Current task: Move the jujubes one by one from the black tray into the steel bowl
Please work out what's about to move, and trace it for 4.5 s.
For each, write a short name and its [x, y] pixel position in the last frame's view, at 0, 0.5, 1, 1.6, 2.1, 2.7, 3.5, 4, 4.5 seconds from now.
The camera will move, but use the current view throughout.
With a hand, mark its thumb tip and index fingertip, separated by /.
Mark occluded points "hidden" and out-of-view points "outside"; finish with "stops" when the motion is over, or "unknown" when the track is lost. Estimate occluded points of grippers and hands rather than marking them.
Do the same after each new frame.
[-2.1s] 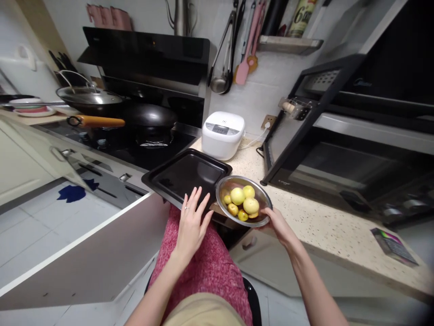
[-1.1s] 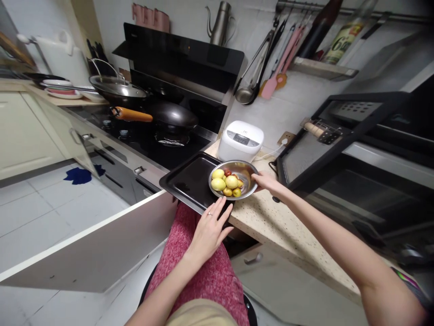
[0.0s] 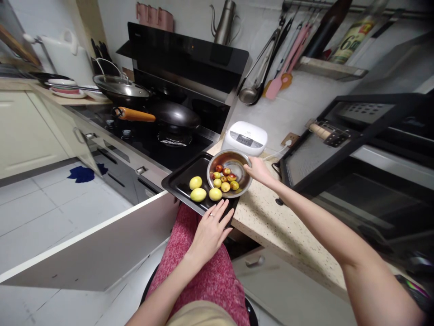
steel bowl: [229, 174] [231, 173] [233, 171] [253, 168] [268, 214] [264, 220] stops
large oval yellow-green fruit: [198, 195] [182, 179] [187, 189] stops
large oval yellow-green fruit: [196, 183] [204, 188] [200, 198] stops
red and yellow jujube: hidden hidden [226, 181] [224, 187] [224, 187] [224, 187] [228, 184] [272, 231] [271, 221]
right hand: [246, 165]/[243, 164] [246, 163]/[244, 162] [249, 161]/[247, 160] [272, 163]/[268, 161] [282, 207]/[278, 207] [272, 213]/[269, 216] [307, 247]/[297, 238] [267, 243]/[276, 226] [264, 222]/[259, 212]

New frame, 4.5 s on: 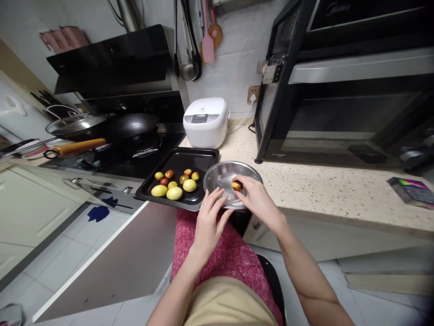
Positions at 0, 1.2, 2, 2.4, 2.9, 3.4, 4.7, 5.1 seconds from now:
red and yellow jujube: [237, 186] [237, 195] stops
green jujube: [195, 177] [195, 177] [197, 174] [200, 169] [228, 181] [232, 187] [242, 195] [242, 195]
left hand: [230, 209]/[231, 197] [229, 215]/[231, 209] [198, 180]/[205, 178] [205, 173]/[208, 165] [229, 185]/[235, 182] [233, 187]/[237, 188] [187, 176]/[190, 171] [183, 182]/[189, 176]
right hand: [236, 189]/[229, 181] [240, 193]/[235, 189] [235, 214]/[231, 209] stops

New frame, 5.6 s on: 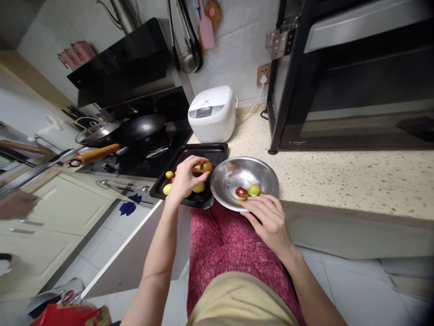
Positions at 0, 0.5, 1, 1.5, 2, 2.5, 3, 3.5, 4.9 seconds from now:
yellow-brown jujube: [207, 167] [242, 182] [242, 187] [242, 189] [243, 188] [243, 186] [250, 180] stops
red-patched yellow jujube: [197, 168] [197, 168] [197, 168] [197, 168] [197, 168] [197, 168] [197, 168] [202, 164] [237, 182]
left hand: [209, 173]/[211, 164] [240, 185]/[248, 183] [238, 189]/[249, 188] [240, 188]/[250, 187] [239, 188]/[249, 186] [238, 187]/[248, 184] [197, 173]/[202, 167] [207, 170]/[211, 162] [235, 215]/[231, 192]

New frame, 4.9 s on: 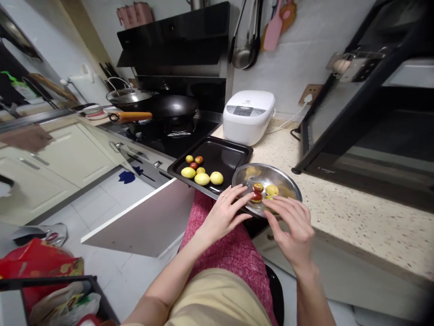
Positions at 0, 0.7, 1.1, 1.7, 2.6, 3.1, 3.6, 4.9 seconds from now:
mottled red-brown jujube: [199, 160] [199, 160] [203, 162] [246, 176] [264, 203] stops
small yellow-green jujube: [189, 158] [189, 158] [189, 158] [189, 158] [189, 158] [189, 158] [189, 158] [244, 169]
left hand: [252, 217]/[256, 194] [248, 219]/[255, 204] [247, 217]/[254, 202] [247, 217]/[256, 201] [252, 215]/[261, 204] [253, 216]/[260, 204] [208, 179]/[214, 175] [244, 174]/[251, 169]
right hand: [266, 211]/[262, 204] [208, 165]/[197, 161] [206, 164]/[201, 165] [247, 180]/[235, 177] [264, 204]/[258, 205] [275, 210]/[267, 208] [268, 222]/[262, 215] [270, 220]/[262, 215]

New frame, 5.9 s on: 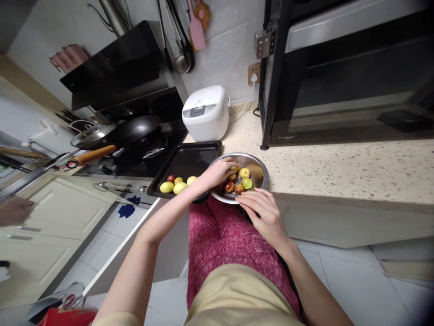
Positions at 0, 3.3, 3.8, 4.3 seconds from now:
yellow jujube: [178, 180] [222, 178] stops
left hand: [236, 171]/[241, 168] [218, 175]/[227, 177] [218, 173]/[226, 173] [168, 173]/[171, 169]

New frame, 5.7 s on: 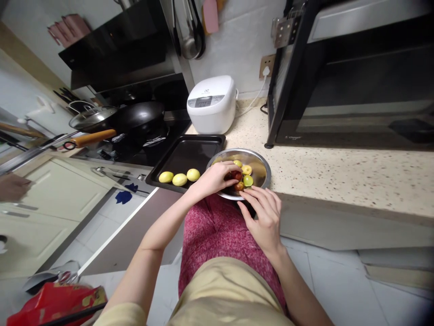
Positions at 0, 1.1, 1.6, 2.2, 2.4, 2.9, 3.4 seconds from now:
large round yellow-green fruit: [193, 175] [193, 175] [193, 175] [193, 175] [193, 175] [193, 171] [235, 165]
left hand: [238, 180]/[243, 175] [231, 168]/[240, 163] [231, 171]/[247, 168] [192, 178]/[196, 166] [194, 182]/[194, 168] [199, 173]/[197, 163] [238, 171]/[240, 158]

